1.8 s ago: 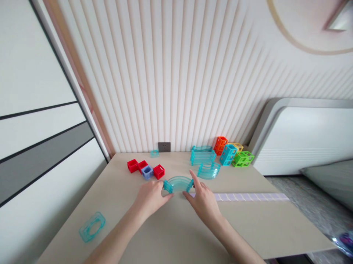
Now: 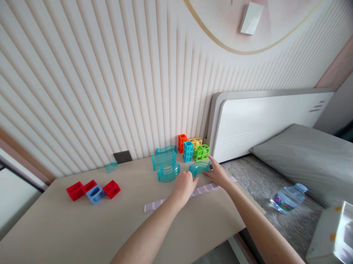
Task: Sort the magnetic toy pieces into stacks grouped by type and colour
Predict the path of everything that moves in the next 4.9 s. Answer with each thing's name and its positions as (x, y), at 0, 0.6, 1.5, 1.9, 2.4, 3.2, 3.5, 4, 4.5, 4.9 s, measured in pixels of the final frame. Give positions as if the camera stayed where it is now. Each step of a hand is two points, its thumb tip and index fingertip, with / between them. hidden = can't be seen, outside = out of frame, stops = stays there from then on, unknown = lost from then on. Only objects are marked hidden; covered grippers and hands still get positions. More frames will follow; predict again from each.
teal curved track piece: (200, 168) (194, 165) (190, 166) stops
teal curved track piece: (169, 173) (169, 173) (169, 173) (166, 176) (163, 179) (168, 175) (167, 175) (169, 175) stops
left hand: (197, 178)/(190, 179) (146, 180)/(144, 191) (162, 184)/(162, 167) (162, 189)/(162, 174) (153, 188)/(161, 185) (155, 182)/(157, 180) (159, 180)/(158, 177) (160, 181)/(159, 178) (164, 180)/(160, 171) (164, 181)/(161, 172)
right hand: (205, 172)/(208, 155) (198, 168)/(202, 154) (174, 184)/(173, 181) (169, 187)/(169, 182) (166, 191)/(168, 183) (177, 184)/(174, 178) (173, 184)/(178, 168) (174, 182)/(179, 165) (176, 181)/(182, 163) (176, 182)/(183, 163)

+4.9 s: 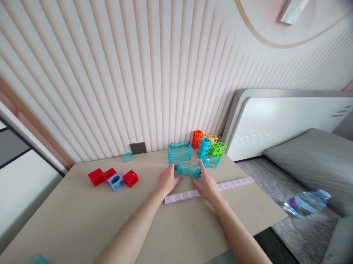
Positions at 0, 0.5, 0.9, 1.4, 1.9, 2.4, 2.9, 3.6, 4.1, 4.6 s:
right hand: (194, 177)/(201, 159) (194, 176)/(202, 160) (194, 174)/(200, 160) (194, 172)/(197, 163) (206, 165)/(205, 161) (219, 166)/(224, 157) (215, 166)/(219, 155) stops

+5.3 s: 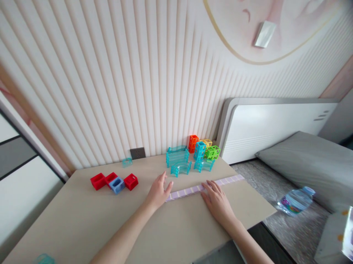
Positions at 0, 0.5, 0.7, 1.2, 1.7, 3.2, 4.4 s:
long lilac striped strip: (206, 186) (203, 181) stops
red block: (131, 181) (131, 181) (131, 181) (131, 181) (131, 181) (142, 177) (144, 178)
red block: (111, 178) (111, 178) (111, 178) (111, 178) (111, 178) (118, 170) (129, 177)
red block: (98, 181) (98, 181) (98, 181) (98, 181) (98, 181) (107, 173) hidden
left hand: (171, 182)/(167, 172) (166, 190)/(169, 188) (164, 188)/(167, 186) (165, 189)/(168, 186) (142, 197)/(149, 194) (121, 182)/(117, 171) (113, 185)/(116, 176)
right hand: (203, 192)/(202, 184) (201, 187)/(199, 178) (202, 188)/(199, 177) (202, 187)/(199, 177) (161, 204)/(150, 200) (140, 180)/(142, 170) (138, 181)/(139, 171)

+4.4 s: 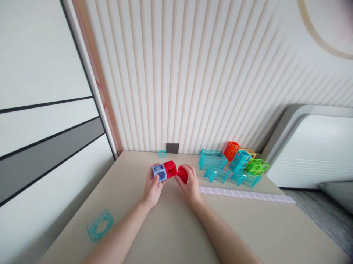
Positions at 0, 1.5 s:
red block: (170, 169) (181, 165)
left hand: (159, 173)/(159, 165) (159, 171)/(154, 170)

